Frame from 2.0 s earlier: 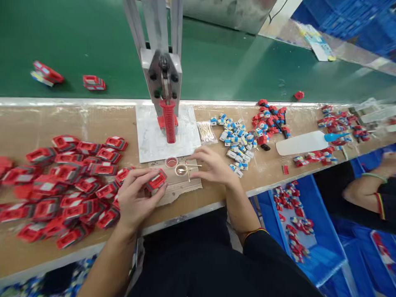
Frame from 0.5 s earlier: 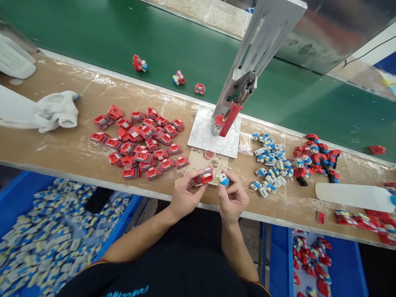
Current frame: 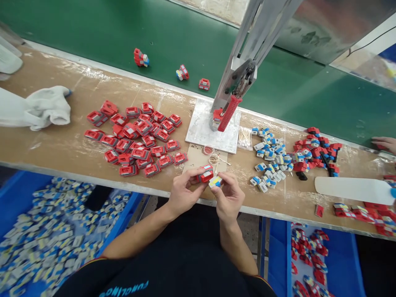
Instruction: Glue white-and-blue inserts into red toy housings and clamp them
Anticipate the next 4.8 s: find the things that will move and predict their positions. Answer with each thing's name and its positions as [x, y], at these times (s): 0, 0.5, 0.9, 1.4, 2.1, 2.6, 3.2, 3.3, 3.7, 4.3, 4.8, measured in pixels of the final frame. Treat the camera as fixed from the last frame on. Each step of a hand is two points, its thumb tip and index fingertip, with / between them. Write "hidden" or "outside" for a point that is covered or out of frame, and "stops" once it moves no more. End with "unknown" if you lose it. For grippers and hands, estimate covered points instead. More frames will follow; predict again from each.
red toy housing: [205, 174] [210, 176] [212, 181] [181, 153] [147, 138] [191, 111] [221, 111] [221, 112] stops
white-and-blue insert: [215, 182] [214, 187] [213, 193] [184, 165] [150, 149] hidden hidden hidden hidden hidden hidden
red toy housing with insert: [218, 115] [218, 115] [218, 115] [218, 115] [218, 115] [268, 107] [281, 96] stops
red toy housing: [204, 83] [204, 83] [204, 83] [204, 83] [204, 83] [204, 83] [262, 73] [306, 31] hidden [198, 135] [214, 186]
red toggle clamp lever: [228, 114] [228, 114] [228, 114] [228, 114] [228, 114] [228, 114] [228, 114] [228, 114] [284, 61] [237, 118] [227, 112]
left hand: [210, 184]/[208, 171] [211, 200]/[210, 179] [209, 200]/[216, 186] [179, 156]/[181, 146] [139, 138]/[143, 137] [196, 120]/[189, 106] [221, 120]/[219, 109] [222, 121]/[221, 109] [224, 123]/[220, 112] [221, 124]/[223, 117] [204, 164]/[212, 147]
right hand: [212, 184]/[215, 174] [213, 199]/[215, 166] [216, 200]/[214, 174] [214, 164]/[218, 148] [231, 107]/[238, 104] [251, 112]/[256, 110] [244, 83]/[247, 85] [279, 46]/[269, 56] unknown

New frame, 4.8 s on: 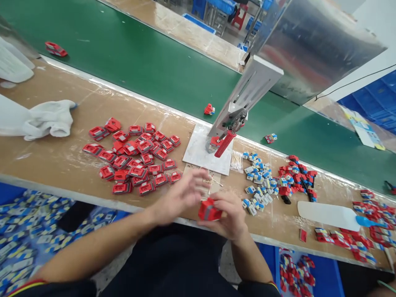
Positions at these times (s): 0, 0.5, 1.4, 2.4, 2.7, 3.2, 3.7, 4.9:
red toy housing: [210, 211] [177, 184] [186, 184] [183, 190] stops
cotton swab: hidden [216, 182] [218, 182] [195, 191] [193, 191] stops
left hand: [202, 189]/[209, 172] [186, 185]/[183, 182] [195, 197]/[189, 183] [183, 179]/[189, 186] [182, 181]/[189, 186] [182, 179]/[189, 186] [182, 179]/[189, 186] [193, 202]/[190, 193]
right hand: [197, 218]/[210, 204] [218, 184]/[223, 173] [222, 181]/[226, 184] [200, 190]/[207, 194] [198, 190]/[204, 194] [197, 191]/[202, 196] [196, 189]/[202, 194] [196, 187]/[203, 191]

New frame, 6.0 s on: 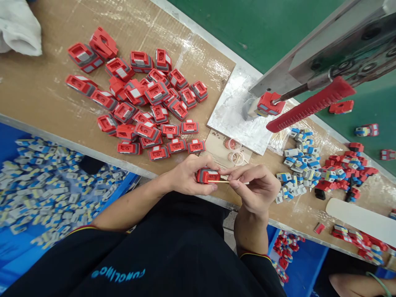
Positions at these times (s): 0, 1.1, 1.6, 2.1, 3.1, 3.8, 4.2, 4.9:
red toy housing: [208, 176] [207, 174] [208, 173] [207, 171] [192, 168] [183, 170] [214, 182] [229, 192]
white-and-blue insert: hidden hidden hidden hidden hidden hidden [270, 189] [262, 213]
cotton swab: [222, 181] [245, 161] [228, 177] [248, 161] [229, 166] [247, 161] stops
left hand: [218, 187]/[217, 176] [213, 179]/[214, 173] [213, 178]/[216, 172] [214, 177]/[215, 171] [203, 175]/[198, 161] [191, 177]/[187, 160] [220, 194]/[213, 173] [235, 206]/[234, 187]
right hand: [229, 181]/[238, 187] [249, 159]/[252, 167] [232, 175]/[238, 186] [247, 164]/[252, 171] [236, 172]/[234, 173] [277, 176]/[275, 166] [265, 189]/[265, 182] [263, 230]/[264, 206]

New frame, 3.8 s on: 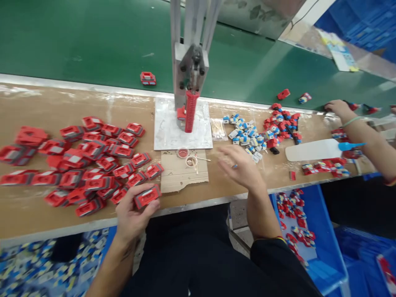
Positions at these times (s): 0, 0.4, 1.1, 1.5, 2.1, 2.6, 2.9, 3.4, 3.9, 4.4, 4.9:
red toy housing: [182, 113] [182, 113] [182, 113] [182, 113] [182, 113] [182, 113] [182, 113] [182, 113] [134, 112] [113, 152] [221, 179]
white-and-blue insert: hidden hidden hidden hidden hidden hidden hidden [156, 113] [139, 123] [109, 141] [208, 157]
red toy housing: [147, 197] [173, 191] [190, 192] [190, 188] [183, 195] [118, 177] [117, 171] [121, 160] [82, 179] [47, 207] [104, 204]
white-and-blue insert: hidden [236, 169] [217, 192] [197, 193] [184, 205] [104, 188] [105, 183] [114, 171] [77, 194] [35, 225] [91, 222]
red toggle clamp lever: [191, 111] [191, 111] [191, 111] [191, 111] [191, 111] [194, 122] outside stops
left hand: [156, 198]/[149, 187] [182, 197]/[172, 185] [199, 199]/[193, 185] [191, 199]/[191, 184] [181, 207]/[175, 193] [78, 188]/[118, 167] [73, 187]/[111, 166] [91, 174]/[112, 158] [39, 208]/[74, 174] outside/[49, 194] [42, 256]/[95, 191]
right hand: [223, 158]/[218, 152] [232, 172]/[230, 167] [218, 204]/[220, 186] [190, 202]/[199, 193] [177, 221]/[183, 194] [199, 145]/[183, 127] [257, 21]/outside [187, 118]/[187, 118] [145, 122]/[127, 114] [101, 183]/[102, 137] [220, 214]/[199, 150]

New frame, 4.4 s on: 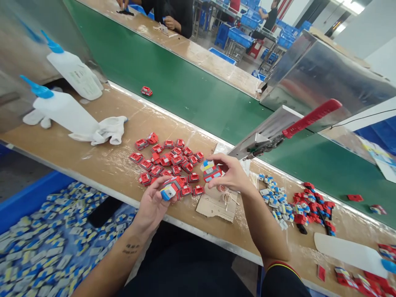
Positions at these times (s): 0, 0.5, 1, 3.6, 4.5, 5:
red toy housing: [213, 174] [277, 226] [264, 153] [306, 186] stops
white-and-blue insert: [207, 166] [263, 204] [263, 150] [315, 184] stops
red toy housing: [175, 186] [201, 200] [210, 181] hidden hidden [238, 160]
white-and-blue insert: [168, 193] [193, 206] [204, 186] hidden hidden hidden
red toy housing: [240, 147] [240, 147] [240, 147] [234, 170] [245, 180] [286, 196]
red toggle clamp lever: [312, 118] [312, 118] [312, 118] [252, 166] [256, 172] [273, 178]
left hand: [160, 193]/[170, 179] [189, 211]/[191, 189] [206, 185]/[198, 173] [239, 164]/[238, 158] [234, 166]/[240, 155] [235, 165]/[240, 159]
right hand: [204, 188]/[202, 161] [270, 243]/[258, 196] [254, 149]/[256, 147] [240, 183]/[231, 167] [262, 190]/[246, 184] [318, 212]/[276, 192]

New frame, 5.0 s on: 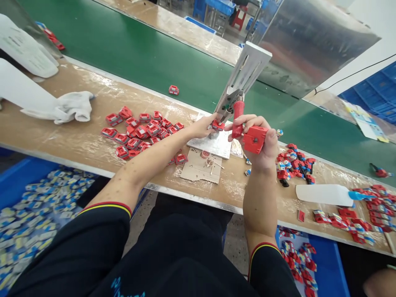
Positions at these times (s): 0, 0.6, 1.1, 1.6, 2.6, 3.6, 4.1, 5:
red toy housing: [255, 139] [226, 151] [232, 158] [183, 170] [187, 162] [190, 165] [190, 166] [189, 163]
red toy housing: [174, 89] [174, 89] [174, 89] [174, 89] [174, 89] [174, 89] [174, 89] [238, 120]
cotton swab: [218, 166] [218, 166] [218, 166] [218, 166] [208, 165] [200, 166] [256, 144] [254, 124]
red toggle clamp lever: [238, 119] [229, 123] [223, 124] stops
left hand: [215, 131]/[220, 125] [212, 133]/[220, 125] [209, 133]/[214, 122] [183, 169]/[183, 165] [194, 169]/[191, 156] [196, 173]/[196, 163] [195, 173]/[193, 165] [192, 171]/[192, 166]
right hand: [270, 129]/[241, 133] [227, 149]/[219, 148] [227, 158]/[221, 153] [213, 176]/[218, 161] [208, 162]/[205, 163] [202, 162]/[202, 162] [248, 137]/[251, 140] [246, 127]/[251, 133]

